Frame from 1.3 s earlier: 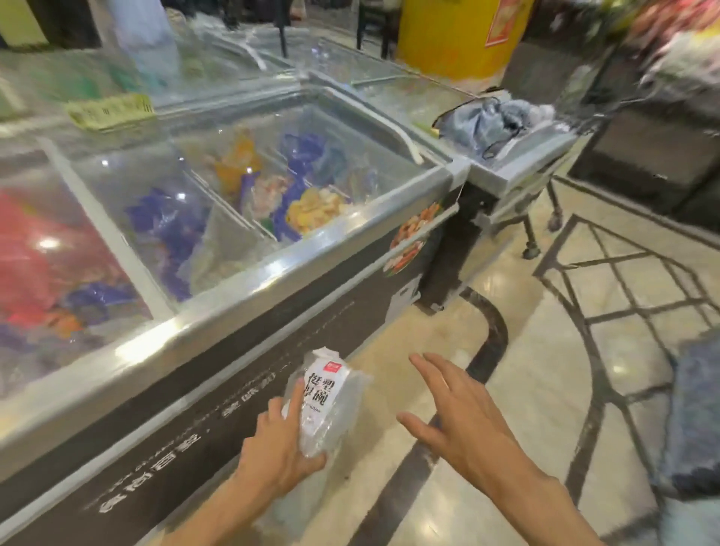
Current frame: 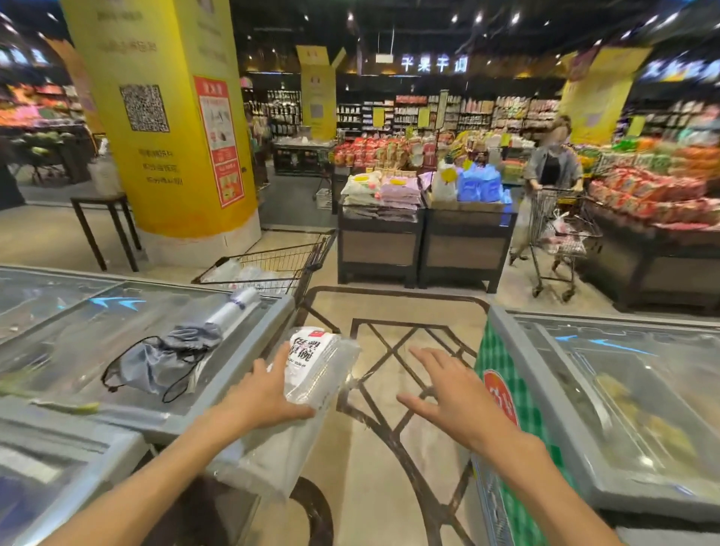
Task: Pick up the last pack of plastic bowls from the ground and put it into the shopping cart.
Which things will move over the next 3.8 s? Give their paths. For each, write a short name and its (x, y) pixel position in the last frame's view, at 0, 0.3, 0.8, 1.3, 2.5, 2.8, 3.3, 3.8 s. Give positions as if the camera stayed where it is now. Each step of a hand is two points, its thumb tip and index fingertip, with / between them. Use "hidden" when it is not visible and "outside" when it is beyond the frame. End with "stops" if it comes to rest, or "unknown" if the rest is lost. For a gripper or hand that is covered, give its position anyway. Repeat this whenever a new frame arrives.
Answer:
clear pack of plastic bowls with white label: (295, 411) (335, 309) (361, 241) (360, 205) (284, 202) (274, 218) (278, 241) (277, 260)
left hand: (323, 414)/(287, 338) (354, 310)/(332, 265) (373, 240)/(356, 215) (370, 203)/(352, 184) (286, 196)/(264, 196) (273, 209)/(258, 217) (271, 239)/(276, 243) (271, 262)/(284, 262)
right hand: (398, 392)/(409, 343) (404, 293)/(413, 269) (400, 226)/(404, 211) (389, 192)/(388, 183) (291, 184)/(278, 180) (273, 192)/(257, 191) (258, 206)/(243, 209) (250, 223)/(238, 231)

